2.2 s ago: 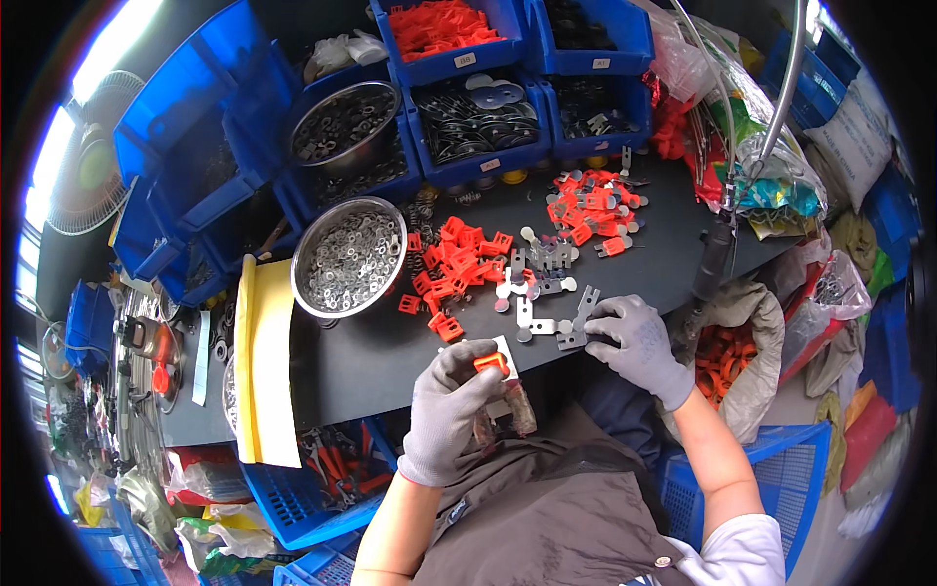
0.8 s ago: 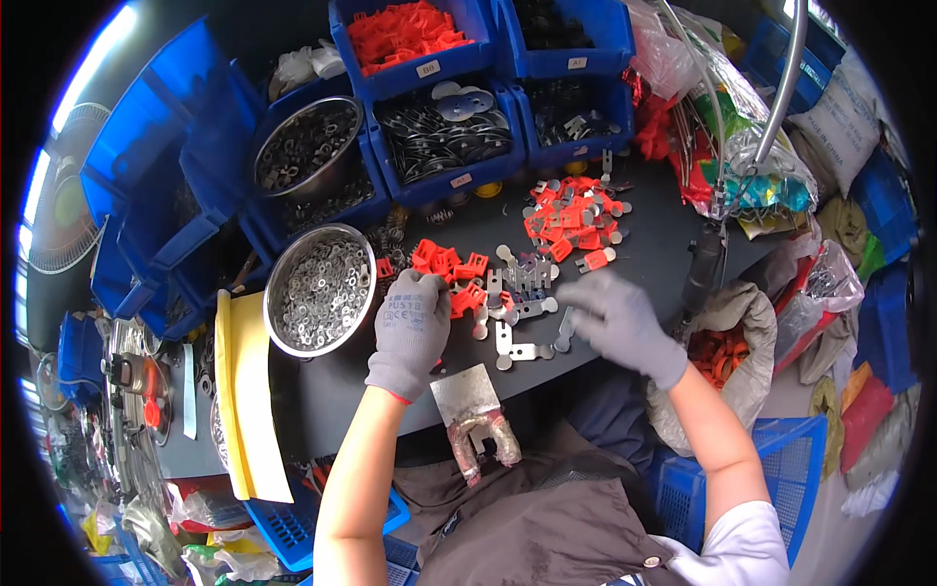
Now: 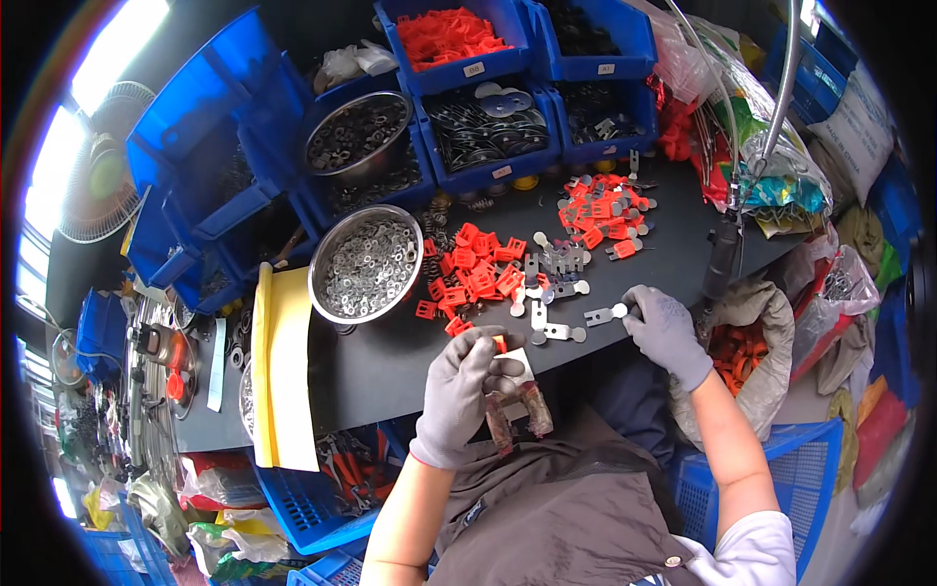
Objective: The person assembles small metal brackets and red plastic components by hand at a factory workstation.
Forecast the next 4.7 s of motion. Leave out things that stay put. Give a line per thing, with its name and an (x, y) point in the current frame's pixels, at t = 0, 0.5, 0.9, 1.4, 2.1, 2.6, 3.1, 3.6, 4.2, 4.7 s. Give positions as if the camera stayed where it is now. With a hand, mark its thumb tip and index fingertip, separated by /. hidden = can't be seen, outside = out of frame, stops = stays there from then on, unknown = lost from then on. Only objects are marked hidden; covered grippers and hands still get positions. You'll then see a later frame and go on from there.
red plastic clip: (499, 344) (508, 366) (519, 380) (570, 281) hidden hidden hidden hidden hidden hidden
flat metal bracket: (605, 314) (597, 320) (550, 375) (592, 276) hidden hidden hidden hidden hidden hidden
red plastic clip: hidden hidden hidden hidden (492, 341) (500, 361) (526, 395) (602, 216) hidden hidden
flat metal bracket: hidden hidden hidden hidden (566, 292) (574, 286) (551, 392) (617, 220) hidden hidden
left hand: (490, 341)/(505, 334) (508, 370)/(507, 350) (517, 387)/(519, 370) (504, 362)/(498, 336) (492, 348)/(489, 323) (494, 363)/(492, 345) (519, 397)/(521, 382) (490, 299)/(492, 267) (504, 352)/(504, 327) (492, 359)/(485, 344)
right hand: (624, 320)/(632, 301) (626, 319)/(624, 317) (577, 387)/(580, 379) (592, 282)/(599, 292) (586, 299)/(585, 290) (577, 303)/(577, 295) (568, 401)/(563, 385) (618, 227)/(620, 233) (564, 224)/(563, 190) (629, 170)/(645, 172)

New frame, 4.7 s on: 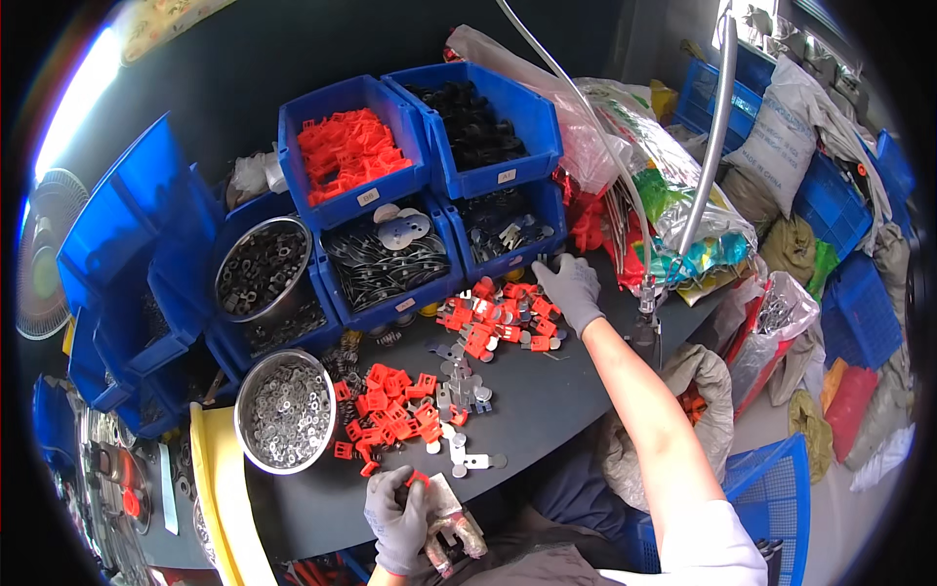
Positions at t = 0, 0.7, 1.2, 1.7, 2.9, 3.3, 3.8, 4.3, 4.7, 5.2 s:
red plastic clip: (417, 481) (418, 472) (428, 488) (449, 507) (542, 327) hidden hidden hidden hidden hidden
flat metal bracket: hidden hidden (465, 472) (468, 511) hidden hidden hidden hidden hidden hidden
red plastic clip: hidden hidden hidden hidden hidden (421, 469) (444, 505) (555, 290) stops
flat metal bracket: hidden hidden (519, 421) (519, 421) (519, 421) (517, 418) (476, 493) (562, 297) hidden hidden
flat metal bracket: hidden hidden (500, 412) (500, 412) (500, 412) (500, 412) (500, 412) (500, 412) (500, 404) (520, 436)
left hand: (418, 484)/(408, 473) (417, 478)/(402, 459) (414, 500)/(407, 475) (432, 520)/(430, 504) (425, 443)/(423, 427) (420, 470)/(413, 463) (450, 511)/(447, 495) (444, 440)/(446, 409) (434, 419)/(428, 394) (441, 476)/(440, 457)
right hand: (536, 269)/(553, 265) (572, 368)/(573, 358) (475, 479)/(472, 465) (480, 512)/(478, 505) (543, 352)/(546, 333) (517, 425)/(516, 415) (508, 499)/(515, 496) (558, 312)/(560, 315) (503, 402)/(519, 381) (528, 439)/(529, 426)

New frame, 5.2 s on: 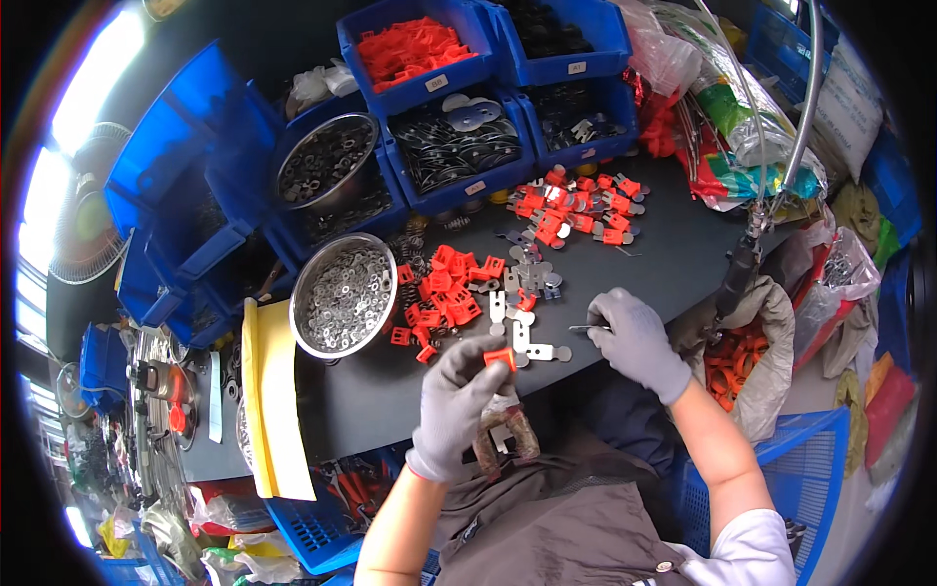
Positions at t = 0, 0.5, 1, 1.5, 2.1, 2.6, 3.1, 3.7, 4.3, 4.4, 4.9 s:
red plastic clip: (499, 359) (521, 421) (583, 254) hidden hidden hidden hidden hidden hidden hidden hidden
flat metal bracket: (586, 328) (542, 419) (563, 248) hidden hidden hidden hidden hidden hidden hidden hidden
red plastic clip: hidden hidden hidden hidden (477, 367) (493, 397) (544, 437) hidden hidden hidden hidden
flat metal bracket: hidden hidden hidden hidden (550, 262) (521, 389) (569, 429) hidden hidden hidden hidden
red plastic clip: hidden hidden hidden hidden (415, 358) (415, 358) (415, 358) (425, 345) (436, 367) (442, 368) (462, 413)
flat metal bracket: hidden hidden hidden hidden hidden (566, 301) (566, 301) (566, 301) (564, 312) (532, 343) (486, 413)
left hand: (499, 364)/(500, 344) (519, 429)/(523, 407) (487, 331)/(479, 291) (473, 309)/(468, 288) (478, 369)/(469, 354) (496, 408)/(491, 394) (544, 441)/(544, 426) (446, 363)/(435, 355) (444, 373)/(430, 353) (451, 375)/(439, 359) (467, 415)/(458, 395)
right hand: (592, 338)/(594, 324) (560, 422)/(559, 413) (605, 263)/(602, 269) (553, 274)/(567, 265) (567, 281)/(572, 273) (541, 395)/(540, 385) (574, 438)/(575, 423) (581, 253)/(589, 235) (591, 311)/(595, 305) (572, 335)/(580, 328) (535, 402)/(543, 393)

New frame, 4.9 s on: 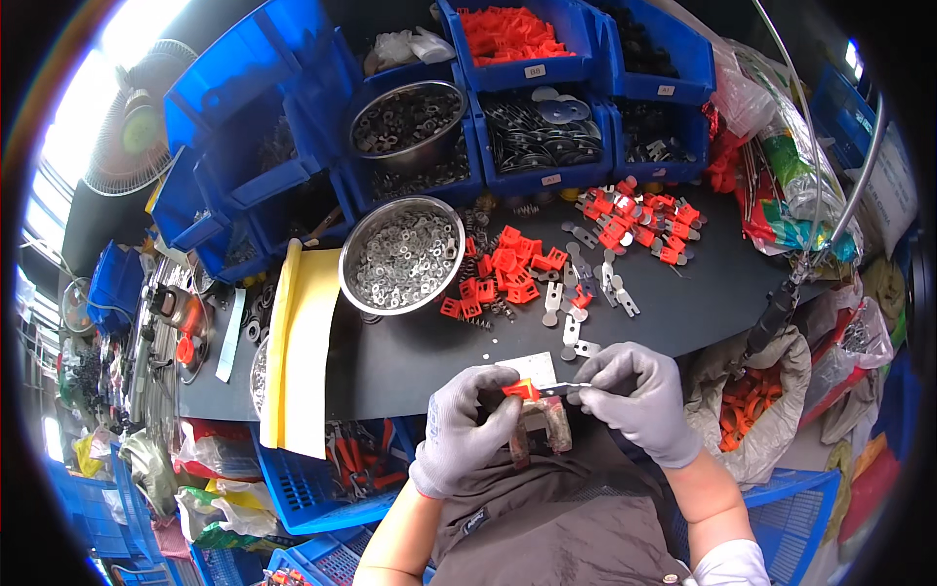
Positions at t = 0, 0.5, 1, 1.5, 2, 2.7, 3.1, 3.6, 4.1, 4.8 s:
red plastic clip: (520, 390) (546, 413) (665, 205) hidden hidden hidden hidden hidden hidden hidden
flat metal bracket: (561, 388) (577, 404) (679, 205) hidden hidden hidden hidden hidden hidden hidden
red plastic clip: hidden hidden hidden hidden (492, 371) (571, 397) (689, 213) hidden hidden hidden
flat metal bracket: (627, 302) (627, 302) (627, 302) (615, 299) (526, 374) (588, 391) hidden hidden hidden hidden
red plastic clip: hidden hidden hidden hidden hidden hidden hidden (504, 336) (532, 374) (683, 183)
flat metal bracket: hidden hidden hidden hidden (619, 306) (619, 306) (619, 306) (616, 292) (565, 373) (696, 188)
left hand: (513, 396)/(508, 374) (543, 429)/(551, 405) (451, 333)/(453, 302) (456, 340)/(450, 321) (486, 376)/(491, 359) (566, 404)/(571, 372) (492, 290)/(482, 281) (502, 340)/(499, 316) (531, 379)/(530, 362) (543, 310)/(552, 286)
right hand: (586, 393)/(595, 385) (609, 416)/(615, 410) (672, 211)/(671, 214) (615, 299)/(627, 290) (558, 376)/(564, 367) (597, 397)/(598, 392) (679, 219)/(683, 207) (618, 308)/(623, 298) (596, 383)/(606, 382) (699, 189)/(699, 192)

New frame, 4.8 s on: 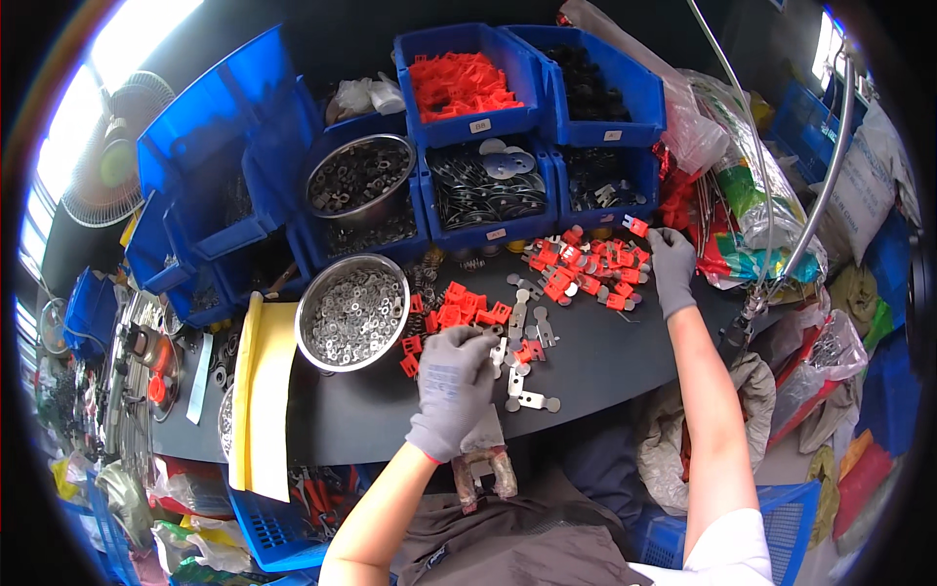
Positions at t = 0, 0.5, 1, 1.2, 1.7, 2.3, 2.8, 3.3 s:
red plastic clip: (530, 352) hidden hidden hidden (498, 365) (520, 439) (626, 238) hidden
flat metal bracket: hidden hidden (550, 339) (558, 338) (533, 363) (544, 439) (638, 245) hidden
red plastic clip: hidden hidden hidden hidden hidden hidden (470, 338) (486, 370)
left hand: (489, 362)/(497, 340) (522, 355)/(520, 341) (534, 359)/(522, 345) (534, 353)/(524, 341) (491, 373)/(490, 347) (512, 446)/(516, 426) (469, 353)/(460, 329) (452, 351)/(453, 336)
right hand: (652, 231)/(652, 233) (544, 315)/(541, 299) (554, 343)/(556, 326) (567, 342)/(570, 333) (558, 372)/(564, 366) (549, 452)/(555, 444) (638, 245)/(639, 247) (539, 323)/(547, 310)

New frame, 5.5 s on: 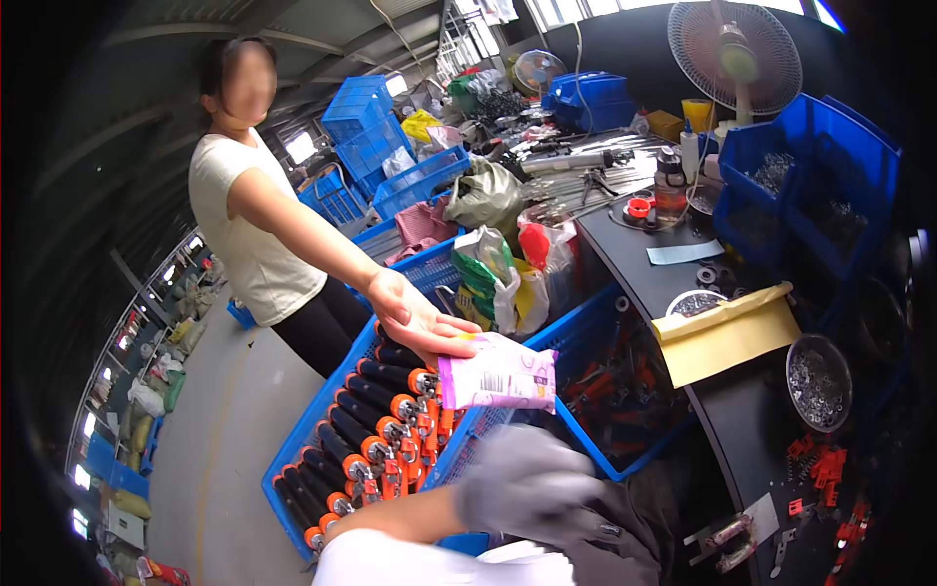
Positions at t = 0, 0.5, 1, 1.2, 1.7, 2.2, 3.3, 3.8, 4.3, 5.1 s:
pink snack packet: (498, 375) (453, 397) (522, 250) (529, 243) (533, 235) (548, 249) (699, 287) (708, 288) (696, 280) (696, 280)
red plastic clip: hidden hidden hidden hidden hidden hidden hidden hidden (795, 449) (773, 449)
left hand: (583, 519)/(588, 494) (399, 396)/(421, 413) (408, 185)/(446, 189) (441, 152)/(476, 159) (476, 148)/(504, 157) (539, 186)/(542, 207) (694, 292)/(688, 290) (700, 301)/(702, 280) (767, 466)/(789, 459) (768, 449)/(773, 437)

